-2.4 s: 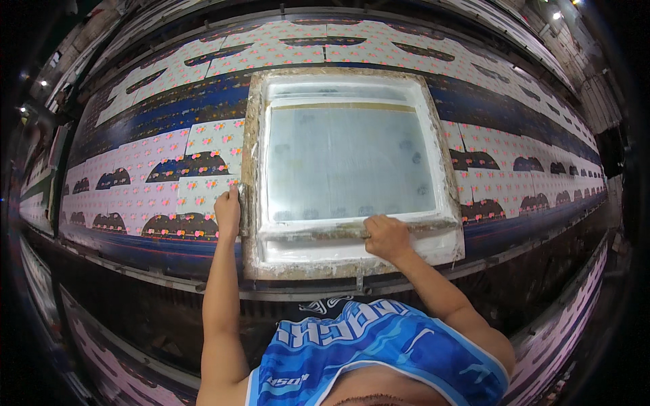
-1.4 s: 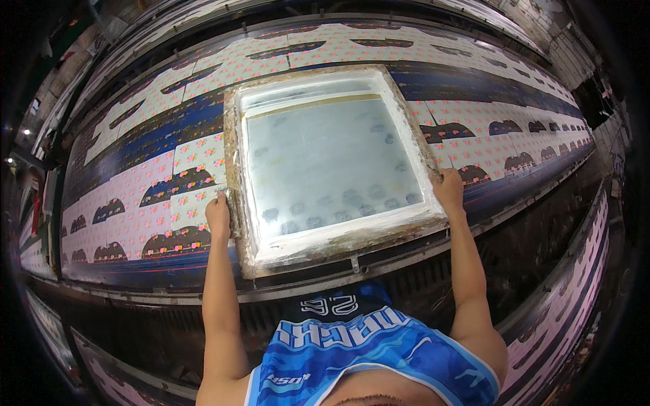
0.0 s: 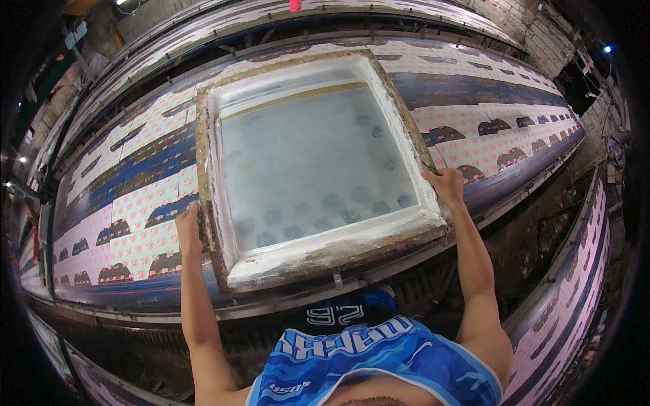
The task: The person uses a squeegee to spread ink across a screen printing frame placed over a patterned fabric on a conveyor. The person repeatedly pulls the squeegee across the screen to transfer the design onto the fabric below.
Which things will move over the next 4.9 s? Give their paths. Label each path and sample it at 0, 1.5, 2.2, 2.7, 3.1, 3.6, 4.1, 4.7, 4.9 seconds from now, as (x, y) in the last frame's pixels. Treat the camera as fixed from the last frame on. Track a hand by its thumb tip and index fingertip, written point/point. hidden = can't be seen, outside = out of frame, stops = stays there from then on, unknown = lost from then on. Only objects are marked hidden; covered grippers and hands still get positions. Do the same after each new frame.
wooden screen printing frame: (315, 167) (424, 148) (417, 155) (419, 152) (413, 151) (412, 150) (413, 151) (418, 154) (418, 155)
long wooden squeegee: (335, 254) (431, 216) (436, 216) (428, 195) (397, 126) (386, 96) (406, 144) (438, 209) (440, 212)
left hand: (193, 203)/(202, 211) (338, 178)/(338, 194) (343, 175)/(336, 191) (347, 177)/(340, 192) (345, 185)/(340, 199) (346, 186)/(342, 199) (344, 182)/(339, 197) (343, 176)/(337, 191) (343, 175)/(337, 190)
right hand: (424, 175)/(438, 183) (482, 161)/(489, 167) (469, 212)/(464, 202) (453, 189)/(451, 181) (413, 124)/(414, 120) (399, 96)/(403, 92) (424, 140)/(425, 136) (458, 205)/(456, 198) (461, 206)/(460, 201)

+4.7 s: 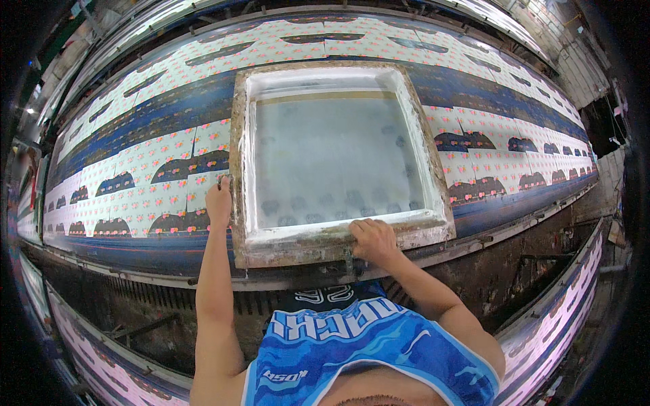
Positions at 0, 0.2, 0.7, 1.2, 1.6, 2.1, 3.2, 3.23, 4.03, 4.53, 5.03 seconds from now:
wooden screen printing frame: (337, 161) (336, 163) (337, 163) (340, 158) (403, 140) (470, 149) (502, 143) (502, 144) (500, 142) stops
long wooden squeegee: (345, 235) (346, 240) (343, 241) (344, 237) (410, 224) (467, 219) (498, 208) (498, 208) (495, 206) (498, 206) (491, 188)
left hand: (225, 177)/(224, 191) (224, 176)/(225, 190) (224, 177)/(224, 188) (215, 165)/(219, 175) (272, 148)/(274, 157) (377, 146)/(374, 162) (444, 149)/(440, 162) (443, 149)/(438, 161) (446, 145)/(438, 159) (452, 143)/(441, 155) (452, 145)/(440, 154)
right hand: (358, 240)/(356, 231) (360, 243)/(360, 236) (427, 187)/(438, 185) (434, 185)/(444, 193) (480, 164)/(487, 173) (516, 172)/(521, 180) (537, 169)/(540, 174) (537, 169)/(540, 174) (537, 169)/(540, 175) (532, 206)/(530, 195) (519, 186)/(520, 179)

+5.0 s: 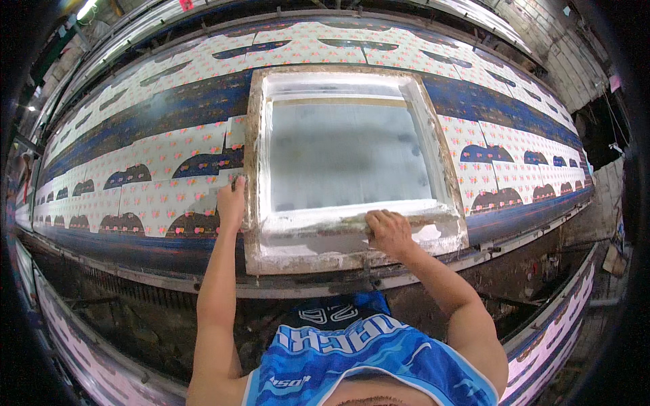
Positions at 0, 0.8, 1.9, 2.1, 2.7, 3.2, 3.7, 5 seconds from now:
long wooden squeegee: (355, 223) (345, 99) (350, 204) (357, 232) (358, 227) (349, 111) (346, 105) (357, 244)
left hand: (242, 178)/(240, 187) (240, 184)/(236, 202) (241, 179)/(241, 194) (241, 179)/(241, 189) (240, 177)/(240, 190) (239, 184)/(236, 201) (237, 186)/(236, 203) (240, 175)/(238, 187)
right hand: (373, 231)/(373, 221) (347, 98)/(356, 94) (368, 204)/(368, 197) (376, 237)/(378, 231) (379, 231)/(384, 227) (349, 112)/(358, 109) (348, 103)/(357, 100) (371, 264)/(375, 242)

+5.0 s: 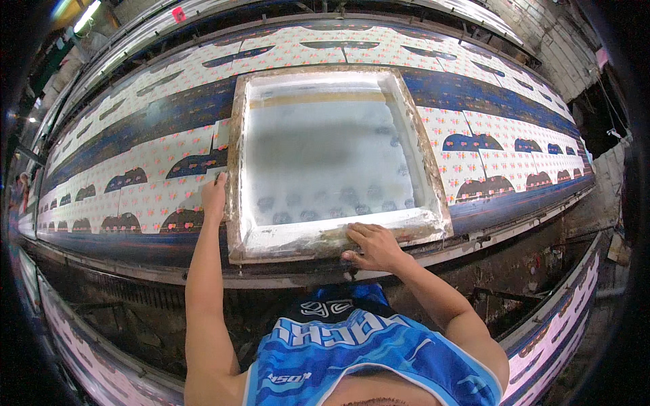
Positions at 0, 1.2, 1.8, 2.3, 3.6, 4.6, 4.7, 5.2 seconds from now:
wooden screen printing frame: (331, 162) (333, 159) (337, 152) (430, 138) (500, 147) (503, 152) (503, 151) (490, 151)
long wooden squeegee: (340, 236) (340, 242) (336, 240) (420, 225) (491, 209) stops
left hand: (223, 173)/(223, 186) (220, 179)/(221, 193) (211, 165)/(213, 175) (291, 147)/(291, 156) (443, 155)/(445, 169) (450, 160)/(446, 172) stops
right hand: (347, 253)/(351, 230) (433, 181)/(436, 185) (430, 179)/(438, 186) (496, 162)/(501, 168) (533, 169)/(535, 173) (536, 172)/(537, 175) (536, 171)/(537, 174) (535, 174)/(537, 167)

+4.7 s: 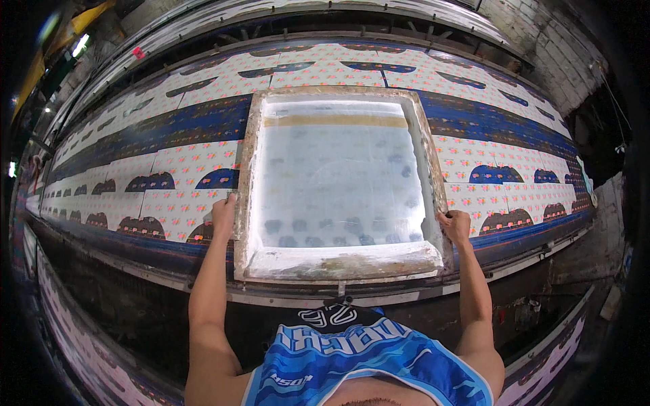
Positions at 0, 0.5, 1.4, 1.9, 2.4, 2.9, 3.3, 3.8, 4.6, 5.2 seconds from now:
long wooden squeegee: (343, 265) (343, 265) (348, 246) (347, 229) (343, 136) (342, 122) (344, 190) (343, 265) stops
left hand: (232, 194)/(234, 205) (233, 194)/(234, 207) (237, 190)/(238, 202) (235, 194)/(236, 205) (235, 200)/(235, 212) (233, 202)/(234, 214) (234, 198)/(236, 209) (237, 191)/(237, 202) (229, 192)/(231, 204) (222, 183)/(226, 194)
right hand: (438, 215)/(446, 220) (412, 223)/(423, 209) (359, 258)/(362, 248) (359, 234)/(358, 224) (349, 137)/(351, 130) (343, 123)/(352, 116) (351, 192)/(355, 185) (349, 275)/(358, 260) (434, 218)/(445, 225) (435, 218)/(443, 225)

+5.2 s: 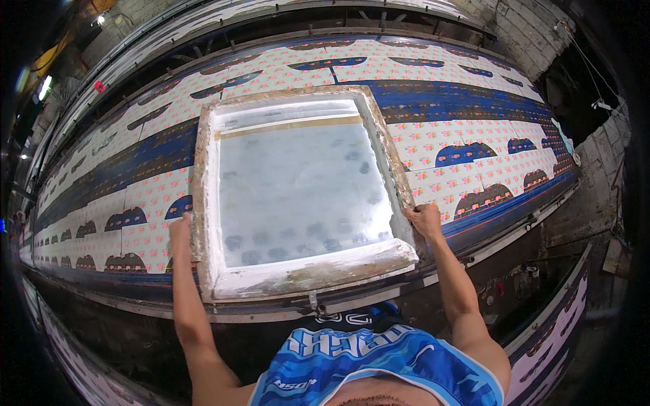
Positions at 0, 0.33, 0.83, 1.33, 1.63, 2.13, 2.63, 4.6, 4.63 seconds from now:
wooden screen printing frame: (301, 191) (335, 172) (430, 170) (470, 154) (488, 150) (492, 154) (497, 155) (487, 162) (488, 163)
long wooden squeegee: (316, 272) (351, 259) (442, 250) (482, 224) (501, 210) (504, 211) (508, 209) (508, 186) (507, 181)
left hand: (186, 213)/(192, 222) (196, 194)/(203, 206) (290, 195)/(291, 203) (362, 163)/(361, 173) (413, 162)/(418, 176) (428, 172)/(430, 184) (440, 171)/(442, 185) (443, 173)/(433, 186) (444, 174)/(434, 187)
right hand: (403, 211)/(414, 216) (438, 190)/(447, 195) (500, 185)/(505, 190) (521, 171)/(525, 176) (528, 167)/(531, 172) (529, 173)/(532, 177) (531, 172)/(534, 177) (514, 191)/(516, 185) (512, 185)/(514, 180)

